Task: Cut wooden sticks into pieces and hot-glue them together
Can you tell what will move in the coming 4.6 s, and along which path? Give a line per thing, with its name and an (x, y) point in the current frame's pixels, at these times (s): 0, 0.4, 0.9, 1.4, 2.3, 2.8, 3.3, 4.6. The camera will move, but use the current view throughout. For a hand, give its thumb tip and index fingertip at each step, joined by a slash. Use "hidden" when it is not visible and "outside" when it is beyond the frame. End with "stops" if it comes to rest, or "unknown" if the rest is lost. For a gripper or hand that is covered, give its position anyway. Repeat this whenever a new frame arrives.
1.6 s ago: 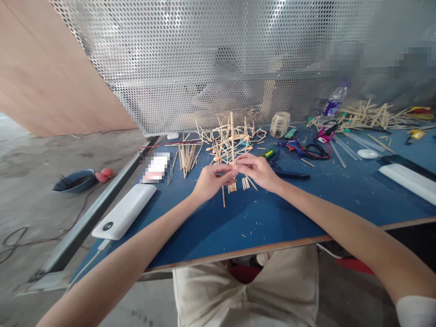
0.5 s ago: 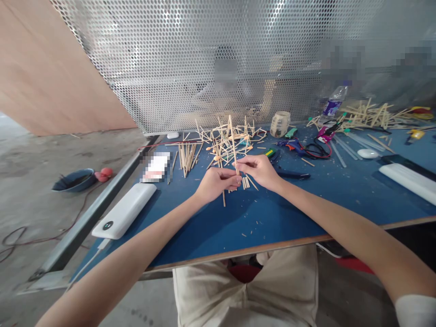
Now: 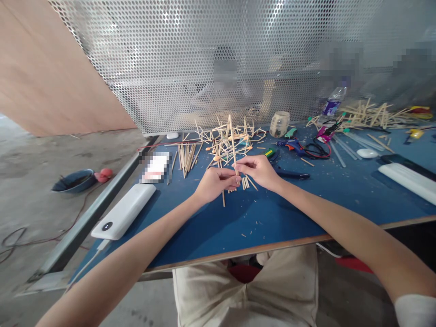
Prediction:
long wooden stick: (233, 145) (222, 145) (217, 140) (240, 142) (236, 145) (244, 148) (242, 148) (224, 142)
left hand: (243, 179)/(241, 178) (235, 169)/(237, 169) (232, 166)/(234, 168) (240, 177)/(243, 175) (242, 179)/(243, 181) (241, 182)/(241, 185) (240, 177)/(242, 183) (227, 168)/(231, 170)
right hand: (236, 170)/(232, 166) (244, 168)/(237, 163) (239, 179)/(229, 178) (237, 168)/(236, 171) (235, 170)/(234, 170) (238, 167)/(235, 167) (236, 169)/(236, 171) (303, 184)/(293, 171)

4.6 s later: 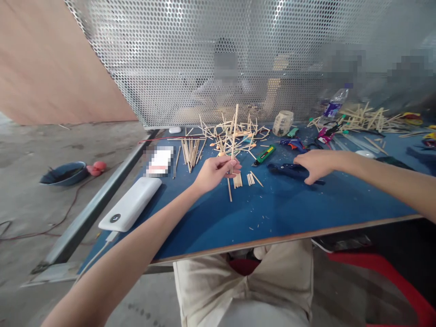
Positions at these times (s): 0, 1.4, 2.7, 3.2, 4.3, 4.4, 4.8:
dark blue cutting pliers: (292, 171) (261, 162) (261, 171) (258, 179) (252, 158) (252, 157) (257, 151)
long wooden stick: (234, 138) (240, 146) (243, 159) (245, 165) hidden hidden hidden
short wooden stick: (232, 166) (233, 175) (236, 183) (236, 188) (227, 163) stops
left hand: (236, 163)/(240, 165) (241, 166)/(241, 173) (247, 175)/(245, 181) (248, 181)/(246, 186) (232, 158)/(233, 158) stops
right hand: (305, 181)/(295, 169) (266, 171)/(262, 169) (259, 184)/(270, 183) (258, 192)/(273, 190) (255, 167)/(260, 165) (255, 168)/(261, 165) (255, 163)/(260, 166)

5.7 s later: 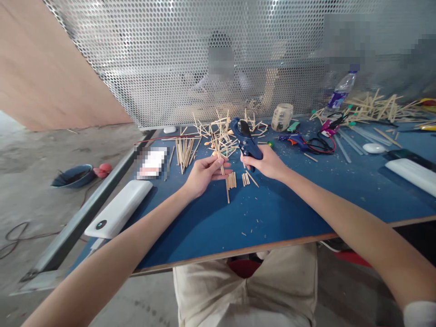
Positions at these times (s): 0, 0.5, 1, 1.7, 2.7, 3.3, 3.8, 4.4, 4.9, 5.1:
dark blue cutting pliers: (248, 143) (250, 147) (258, 159) (275, 165) stops
left hand: (224, 160)/(227, 161) (224, 160)/(226, 161) (221, 158)/(225, 160) (220, 157)/(224, 158) (220, 155)/(224, 157) (216, 152)/(222, 154) (216, 153)/(222, 155) (230, 164)/(234, 163) stops
right hand: (243, 160)/(244, 162) (250, 156)/(253, 157) (264, 164)/(264, 158) (239, 184)/(235, 166) (227, 193)/(222, 171) (222, 197)/(224, 175) (221, 198)/(221, 178) (232, 179)/(223, 156) stops

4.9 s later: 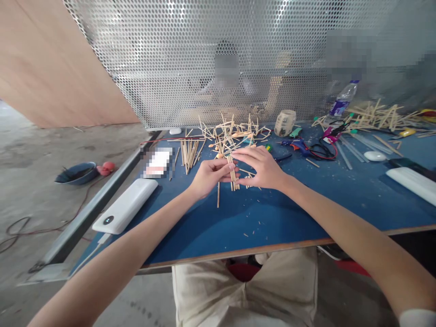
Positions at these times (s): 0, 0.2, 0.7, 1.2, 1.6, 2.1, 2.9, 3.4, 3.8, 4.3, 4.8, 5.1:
short wooden stick: (231, 171) (231, 171) (232, 171) (214, 157) (217, 157) (225, 168) (191, 173) (156, 193) (151, 200) stops
left hand: (235, 167)/(237, 164) (235, 168)/(238, 165) (237, 168)/(238, 167) (217, 149)/(220, 153) (219, 150)/(223, 155) (231, 163)/(233, 167) (197, 180)/(195, 180) (161, 193)/(156, 189) (161, 189)/(158, 187) (234, 191)/(229, 171) (238, 193)/(232, 177) (237, 191)/(237, 176)
right hand: (237, 181)/(230, 156) (237, 180)/(230, 157) (236, 181)/(230, 158) (229, 194)/(229, 173) (227, 194)/(226, 171) (231, 183)/(228, 150) (225, 193)/(226, 172) (227, 192)/(225, 171) (229, 186)/(226, 171) (247, 171)/(245, 166) (255, 165)/(254, 158) (260, 166)/(264, 164)

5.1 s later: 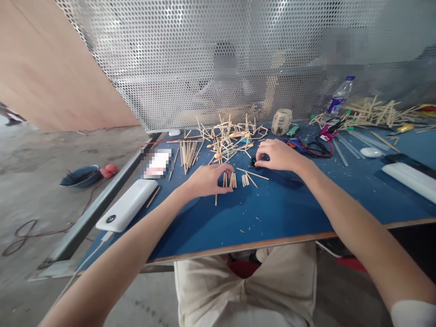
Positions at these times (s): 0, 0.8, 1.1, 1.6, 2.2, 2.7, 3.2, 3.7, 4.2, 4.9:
dark blue cutting pliers: (272, 167) (272, 167) (272, 167) (272, 167) (272, 167) (272, 167) (272, 167) (281, 160) (254, 159) (249, 161)
long wooden stick: (253, 174) (251, 161) (236, 156) (228, 156) (234, 157) (231, 158) stops
short wooden stick: (230, 180) (230, 166) (233, 172) (232, 171) (234, 176) (230, 174) (226, 172) stops
left hand: (233, 190)/(233, 174) (235, 171)/(232, 166) (237, 169)/(237, 170) (235, 170)/(235, 169) (240, 174)/(242, 173) (235, 170)/(238, 168) (230, 168)/(234, 166) (230, 168)/(234, 166) (232, 168)/(235, 167) (234, 170)/(236, 171)
right hand: (256, 164)/(260, 163) (264, 173)/(267, 174) (243, 169)/(244, 170) (237, 168)/(240, 167) (233, 165)/(233, 168) (251, 162)/(247, 153) (292, 186)/(275, 155) (289, 168)/(286, 164) (259, 166)/(258, 163) (254, 168)/(258, 166)

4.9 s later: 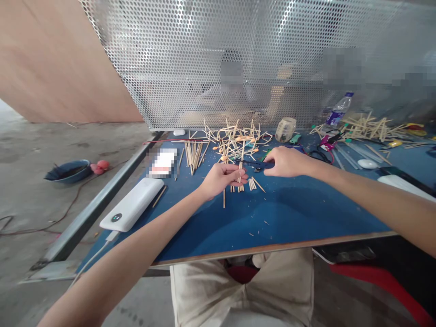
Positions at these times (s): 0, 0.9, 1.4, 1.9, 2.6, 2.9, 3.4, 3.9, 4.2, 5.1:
dark blue cutting pliers: (262, 165) (262, 167) (262, 166) (262, 169) (261, 181) (273, 155) (252, 156) (264, 154) (265, 157) (265, 158)
long wooden stick: (243, 161) (243, 161) (244, 162) (245, 163) (246, 179) (239, 173) hidden hidden hidden hidden
short wooden stick: (240, 176) (241, 176) (241, 176) (241, 177) (243, 189) (238, 178) (241, 177) (235, 176) (235, 182) (236, 181)
left hand: (246, 173)/(247, 174) (246, 174)/(248, 174) (247, 175)/(249, 173) (248, 176)/(249, 178) (253, 185)/(251, 189) (245, 175)/(245, 178) (248, 176)/(247, 179) (241, 170)/(238, 165) (240, 171)/(237, 166) (253, 187)/(253, 168)
right hand: (264, 172)/(266, 170) (259, 174)/(262, 171) (259, 175)/(262, 171) (260, 175)/(268, 176) (258, 189)/(277, 191) (267, 167)/(281, 173) (244, 171)/(245, 172) (253, 166)/(254, 169) (253, 169)/(255, 172) (251, 172)/(251, 174)

